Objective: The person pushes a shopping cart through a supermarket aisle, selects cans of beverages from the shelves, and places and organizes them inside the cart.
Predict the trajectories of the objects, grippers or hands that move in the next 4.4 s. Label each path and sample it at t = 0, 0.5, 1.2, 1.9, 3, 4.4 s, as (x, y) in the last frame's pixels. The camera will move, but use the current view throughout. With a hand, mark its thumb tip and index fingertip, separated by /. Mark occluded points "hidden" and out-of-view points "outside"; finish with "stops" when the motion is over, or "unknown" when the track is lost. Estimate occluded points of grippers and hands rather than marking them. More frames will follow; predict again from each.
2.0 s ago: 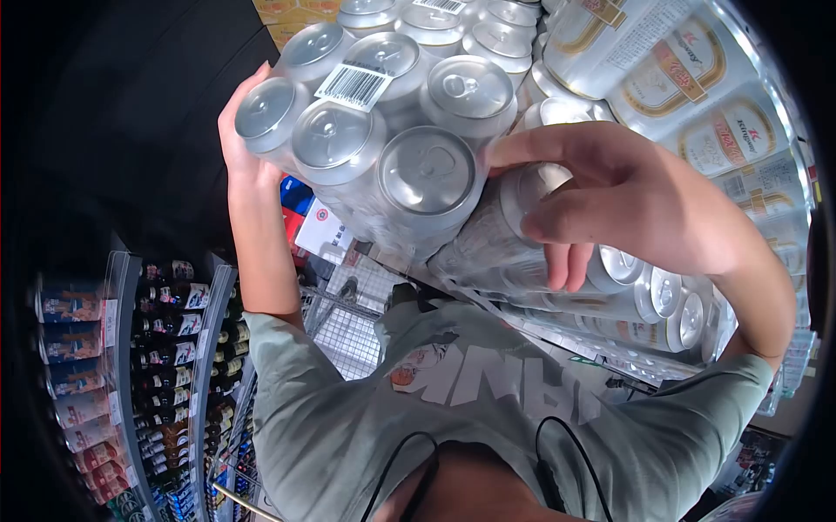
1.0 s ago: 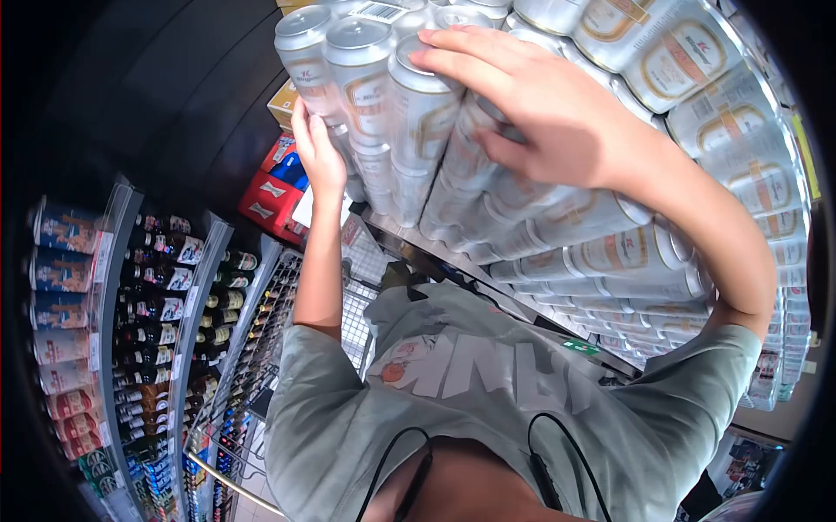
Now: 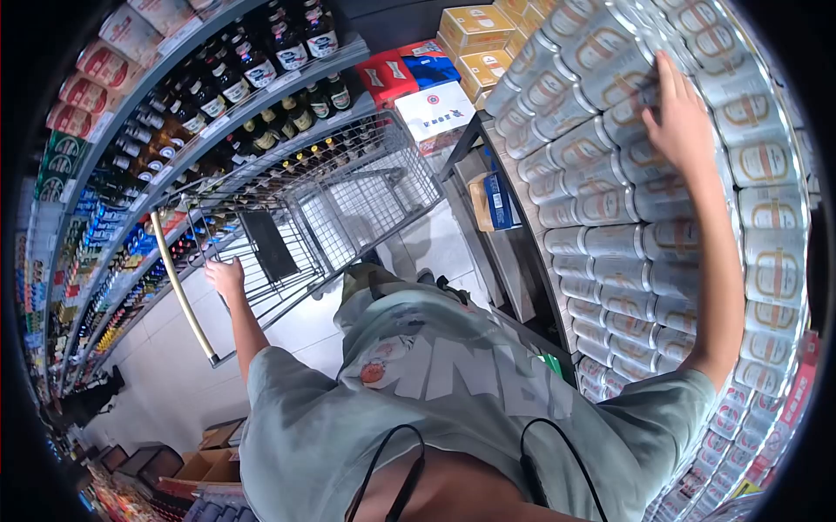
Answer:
wire shopping cart: (313, 215) (314, 227) (291, 247) (241, 294) (184, 362) (139, 392)
left hand: (233, 259)/(207, 257) (220, 266)/(216, 275) (197, 295)/(202, 307) (169, 367)/(175, 375) (164, 431)/(168, 436) (149, 449)/(152, 450)
right hand: (652, 101)/(661, 50) (466, 107)/(460, 86) (396, 162)/(393, 173) (290, 210)/(298, 215) (171, 282)/(174, 279) (114, 330)/(113, 327)

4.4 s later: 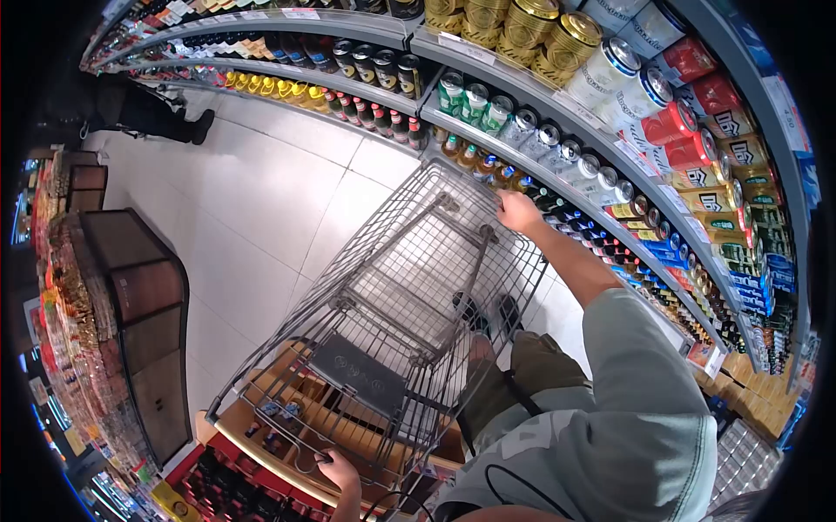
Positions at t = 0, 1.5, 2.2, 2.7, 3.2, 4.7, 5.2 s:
wire shopping cart: (385, 326) (353, 282) (341, 260) (397, 197) stops
pair of gold cans: (464, 16) (464, 16) (464, 16) (464, 16) (480, 9) outside outside
left hand: (326, 450)/(330, 454) (295, 418)/(290, 422) (301, 418)/(296, 432) (412, 117)/(442, 92) outside (497, 18)/outside (497, 18)/outside
right hand: (502, 208)/(501, 201) (603, 245)/(601, 248) (580, 275)/(574, 279) (582, 265)/(576, 272) (597, 333)/(588, 331) (576, 369)/(571, 365) (565, 351)/(564, 346)

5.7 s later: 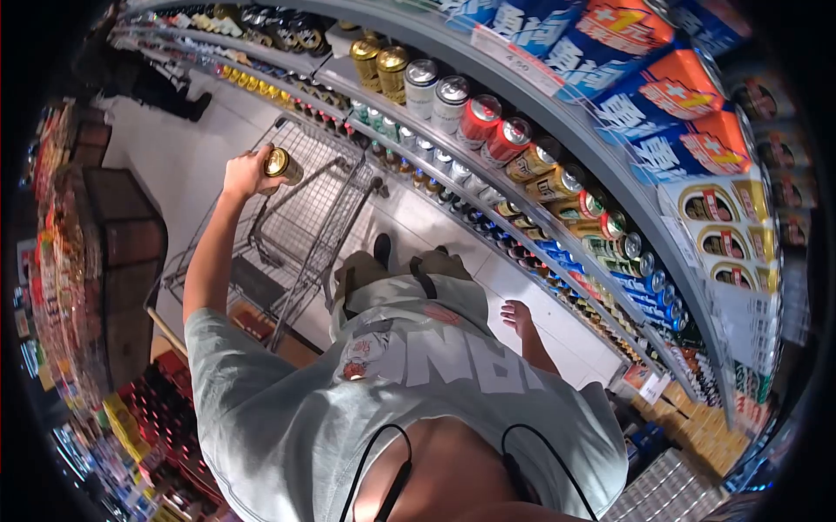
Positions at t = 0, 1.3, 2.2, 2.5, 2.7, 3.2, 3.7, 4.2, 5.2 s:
wire shopping cart: (274, 228) (239, 237) (241, 223) (241, 211) (243, 202) (305, 180) stops
pair of gold cans: (276, 164) (261, 231) stops
left hand: (284, 179)/(270, 146) (256, 231)/(243, 218) (257, 225)/(242, 215) (260, 223)/(241, 212) (275, 225)/(256, 220) (304, 154)/(299, 143) (378, 77)/(400, 37) (389, 89)/(420, 48) (384, 88)/(417, 49)
right hand: (509, 300)/(504, 301) (349, 154)/(357, 141) (351, 151)/(357, 144) (353, 148)/(359, 140) (354, 145)/(359, 135) (399, 203)/(403, 204) (469, 248)/(464, 251) (458, 289)/(457, 287) (459, 292)/(456, 290)

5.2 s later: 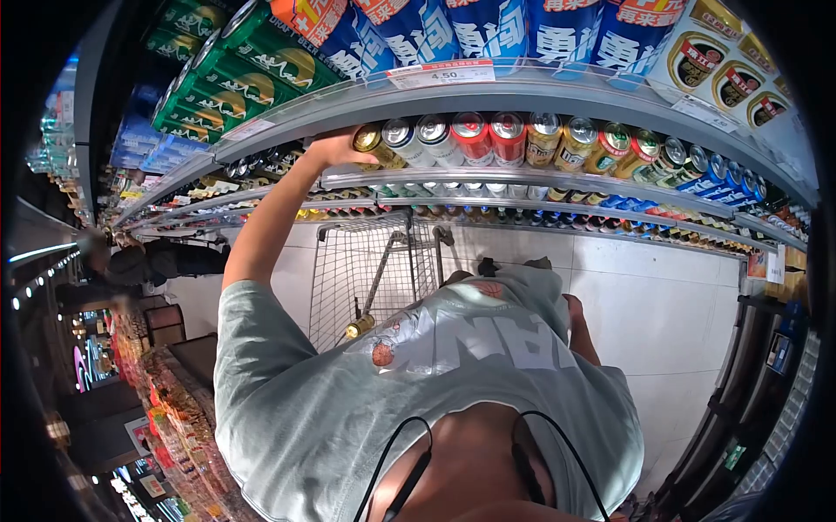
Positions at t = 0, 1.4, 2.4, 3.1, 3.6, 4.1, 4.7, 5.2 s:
wire shopping cart: (372, 278) (372, 278) (372, 278) (385, 356) (389, 358) (382, 362) (373, 364) (371, 366)
pair of gold cans: (366, 144) (353, 150) (380, 347) (382, 338) (379, 337) stops
left hand: (376, 165)/(377, 116) (368, 169)/(347, 135) (384, 347)/(365, 340) (384, 339)/(366, 336) (382, 339)/(363, 335) (376, 345)/(356, 344) (376, 345)/(365, 355) (376, 346)/(369, 359)
right hand: (560, 293)/(558, 293) (571, 295)/(568, 294) (435, 239)/(431, 237) (398, 220)/(398, 214) (400, 214)/(401, 212) (400, 216)/(401, 210) (397, 217)/(396, 217) (398, 217)/(397, 216)

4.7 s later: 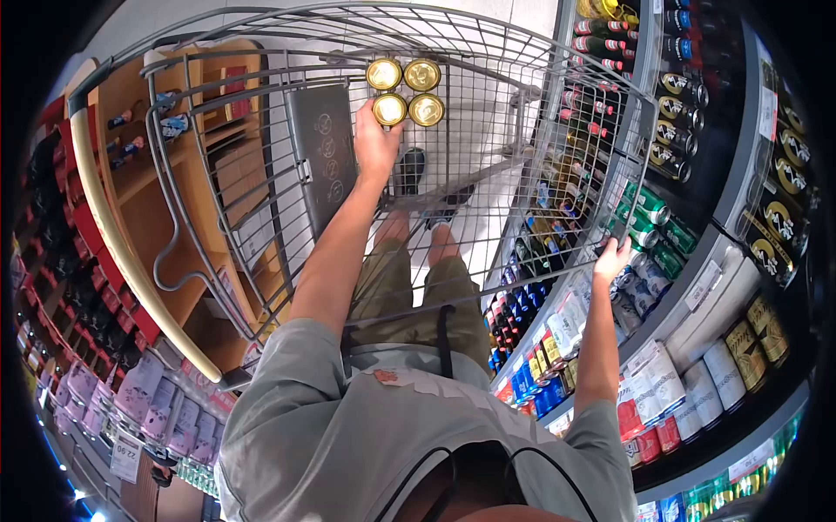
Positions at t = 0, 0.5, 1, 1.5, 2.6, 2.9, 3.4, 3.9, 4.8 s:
wire shopping cart: (372, 157) (368, 152) (369, 148) (368, 145) (414, 182) (396, 181) (405, 192) (400, 172) (377, 268)
pair of gold cans: (408, 110) (406, 110) (407, 111) (408, 111) (380, 122) stops
left hand: (403, 125)/(375, 101) (398, 121)/(366, 107) (403, 126)/(425, 115) (409, 115)/(424, 103) (460, 276)/(450, 253) (452, 295)/(442, 271) (461, 301)/(434, 265) (451, 283)/(436, 256) (430, 357)/(447, 321)
right hand: (614, 238)/(614, 233) (614, 239)/(614, 233) (614, 239)/(615, 232) (614, 238)/(615, 233) (582, 260)/(590, 260) (557, 292)/(572, 291) (509, 380)/(501, 381) (550, 406)/(551, 402) (664, 402)/(692, 402)

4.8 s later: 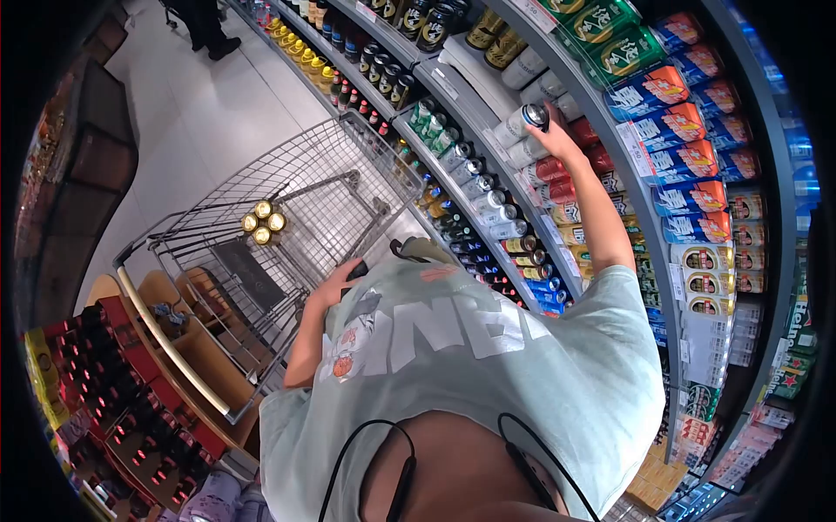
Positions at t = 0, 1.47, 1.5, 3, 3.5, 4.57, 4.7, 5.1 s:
wire shopping cart: (274, 241) (273, 246) (274, 245) (258, 256) (260, 275) (266, 280) stops
pair of silver-white cans: (525, 133) (518, 136) (518, 135) (315, 216) (293, 247) (282, 250) stops
left hand: (362, 283)/(360, 262) (205, 312)/(187, 316) (208, 311)/(192, 315) (206, 313)/(215, 315) (205, 316)/(209, 312) stops
right hand: (527, 126)/(545, 99) (518, 124)/(536, 104) (518, 125)/(536, 104) (322, 223)/(299, 196) (292, 258)/(277, 241) (279, 259)/(270, 240) (284, 257)/(272, 240) (306, 254)/(288, 238)

